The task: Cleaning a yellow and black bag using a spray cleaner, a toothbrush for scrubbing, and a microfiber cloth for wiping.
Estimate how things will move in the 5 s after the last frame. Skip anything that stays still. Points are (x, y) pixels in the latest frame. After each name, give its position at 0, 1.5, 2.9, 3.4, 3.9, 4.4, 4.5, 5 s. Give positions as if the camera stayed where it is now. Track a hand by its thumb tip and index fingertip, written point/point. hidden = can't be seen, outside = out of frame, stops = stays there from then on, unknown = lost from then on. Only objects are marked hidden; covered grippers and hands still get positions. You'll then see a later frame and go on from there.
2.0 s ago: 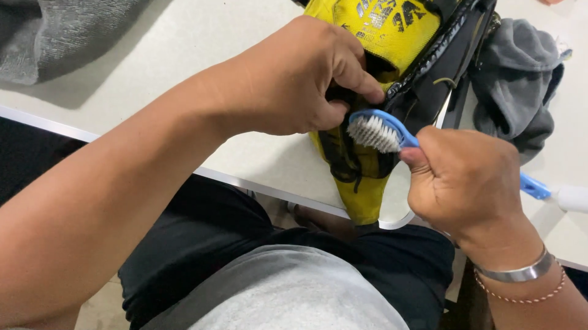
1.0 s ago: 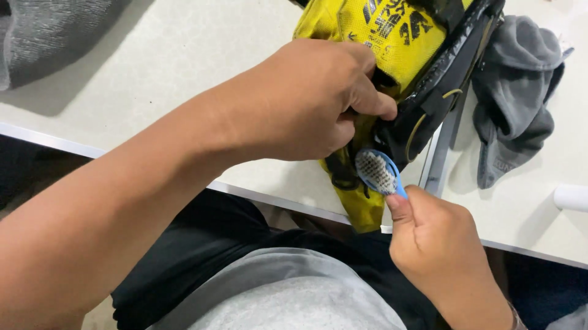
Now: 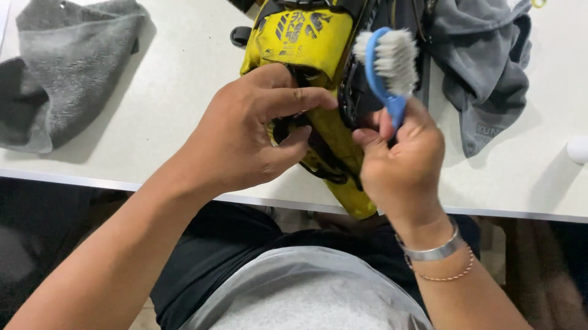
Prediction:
yellow and black waist bag: (326, 60) (435, 107) (363, 100) (356, 107) (365, 116) (362, 119) (368, 119) (360, 124)
blue scrub brush with white bristles: (400, 128) outside (495, 213) (507, 189) (511, 170) (483, 175) (452, 227) outside
left hand: (306, 130)/(334, 102) (500, 63)/(457, 84) (451, 87)/(397, 113) (433, 99)/(394, 121) (423, 103)/(400, 128) (426, 97)/(402, 118) (429, 98)/(404, 119) (424, 101)/(404, 120)
right hand: (368, 130)/(383, 138) (507, 99)/(583, 134) (462, 189)/(458, 218) (477, 168)/(463, 192) (488, 159)/(492, 191) (464, 156)/(451, 188) (424, 193)/(429, 229) (549, 146)/(570, 105)

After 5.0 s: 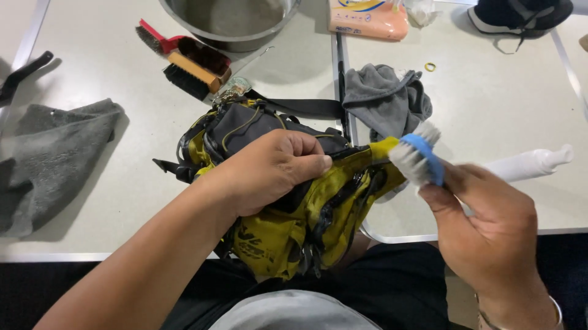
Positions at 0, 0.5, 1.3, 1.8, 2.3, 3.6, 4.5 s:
blue scrub brush with white bristles: (459, 202) (393, 174) (394, 175) (384, 178) (382, 187) (384, 172) (432, 136)
left hand: (330, 161)/(316, 178) (333, 165)/(315, 180) (338, 171)/(324, 190) (336, 167)/(320, 182) (338, 166)/(319, 177) (341, 166)/(325, 179) (339, 167)/(319, 179)
right hand: (420, 186)/(423, 156) (348, 177)/(345, 188) (355, 171)/(351, 206) (343, 178)/(338, 204) (339, 186)/(335, 208) (353, 173)/(346, 204) (425, 135)/(427, 116)

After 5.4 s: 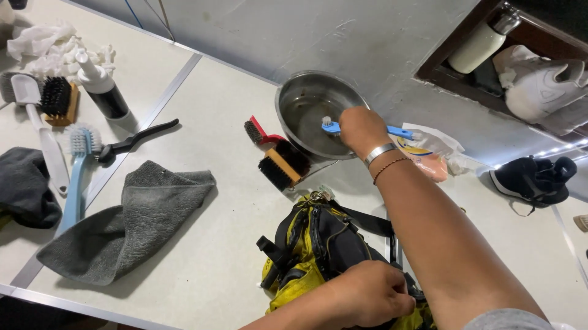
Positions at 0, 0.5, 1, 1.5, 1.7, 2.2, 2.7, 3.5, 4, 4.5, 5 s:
yellow and black waist bag: (335, 275) (349, 279) (349, 289) (362, 298) (367, 303) (365, 300) (363, 302) (364, 300) (368, 298) (368, 301) (363, 296)
blue scrub brush with white bristles: (367, 129) (435, 86) (411, 132) (525, 323) outside outside outside outside outside outside outside
left hand: (409, 302)/(399, 307) (414, 303)/(403, 310) (408, 295)/(397, 302) (417, 298)/(400, 303) (417, 301)/(405, 306) (418, 303)/(407, 309) (417, 303)/(407, 311) (416, 301)/(406, 311) (421, 300)/(409, 309) (417, 303)/(407, 311) (415, 298)/(405, 307)
right hand: (355, 133)/(351, 139) (396, 76)/(393, 64) (386, 135)/(381, 134) (450, 327)/(462, 316) (440, 322)/outside (445, 316)/outside (433, 316)/outside (456, 313)/outside (465, 317)/outside (451, 313)/outside (435, 315)/outside

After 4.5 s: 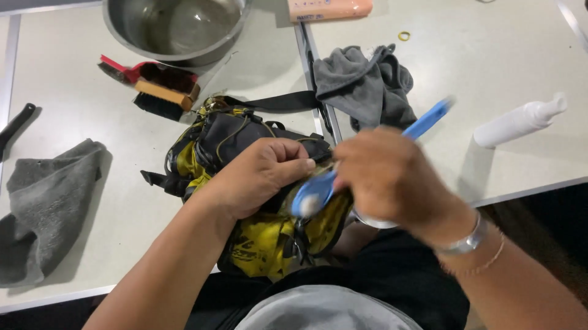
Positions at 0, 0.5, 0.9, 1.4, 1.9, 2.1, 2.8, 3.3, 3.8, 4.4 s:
blue scrub brush with white bristles: (372, 158) (351, 167) (396, 138) (402, 124) (389, 128) (352, 161) (444, 79) (430, 88) stops
gray microfiber cloth: (365, 87) (365, 87) (365, 87) (365, 87) (365, 87) (365, 87) (365, 87) (441, 58) (320, 150) (337, 140)
left hand: (317, 163)/(304, 176) (314, 159)/(304, 173) (316, 160)/(305, 173) (315, 157)/(304, 172) (316, 160)/(305, 175) (314, 154)/(302, 168) (310, 154)/(310, 170) (315, 153)/(303, 168) (313, 157)/(316, 165) (317, 144)/(323, 152)
right hand: (346, 156)/(351, 191) (317, 167)/(340, 204) (378, 136)/(364, 169) (377, 126)/(377, 150) (372, 130)/(370, 159) (327, 160)/(345, 191) (423, 80)/(430, 66) (477, 35)/(467, 49) (287, 219)/(301, 238) (320, 173)/(340, 187)

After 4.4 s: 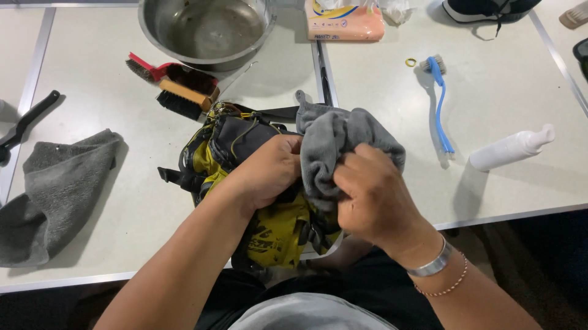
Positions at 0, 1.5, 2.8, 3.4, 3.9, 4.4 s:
yellow and black waist bag: (268, 183) (265, 183) (271, 187) (276, 183) (279, 183) (283, 186)
gray microfiber cloth: (345, 151) (329, 152) (348, 182) (359, 166) (342, 145) (380, 120)
left hand: (329, 152)/(333, 160) (334, 156)/(333, 169) (316, 150)/(323, 167) (313, 187)/(314, 182) (301, 186)/(289, 186) (305, 183)/(298, 195)
right hand: (328, 179)/(346, 194) (338, 191)/(317, 204) (369, 183)/(354, 175) (387, 173)/(373, 162) (340, 183)/(326, 184) (392, 96)/(396, 81)

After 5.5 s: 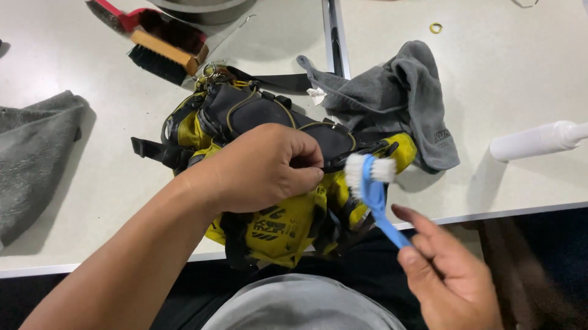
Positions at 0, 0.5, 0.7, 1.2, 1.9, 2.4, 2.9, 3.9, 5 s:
blue scrub brush with white bristles: (409, 249) (420, 182) (415, 177) (401, 178) (425, 118) (421, 180) (395, 200) (374, 132) (389, 136)
left hand: (319, 172)/(308, 191) (313, 176)/(311, 191) (310, 178)/(309, 193) (312, 178)/(311, 194) (309, 179)/(307, 197) (311, 180)/(309, 193) (309, 181)/(300, 192) (305, 188)/(313, 197) (307, 180)/(299, 193)
right hand: (401, 249)/(399, 207) (378, 175)/(403, 189) (381, 165)/(411, 199) (379, 166)/(394, 192) (393, 108)/(398, 141) (407, 190)/(409, 158) (376, 200)/(374, 193) (388, 151)/(359, 154) (387, 134)/(381, 138)

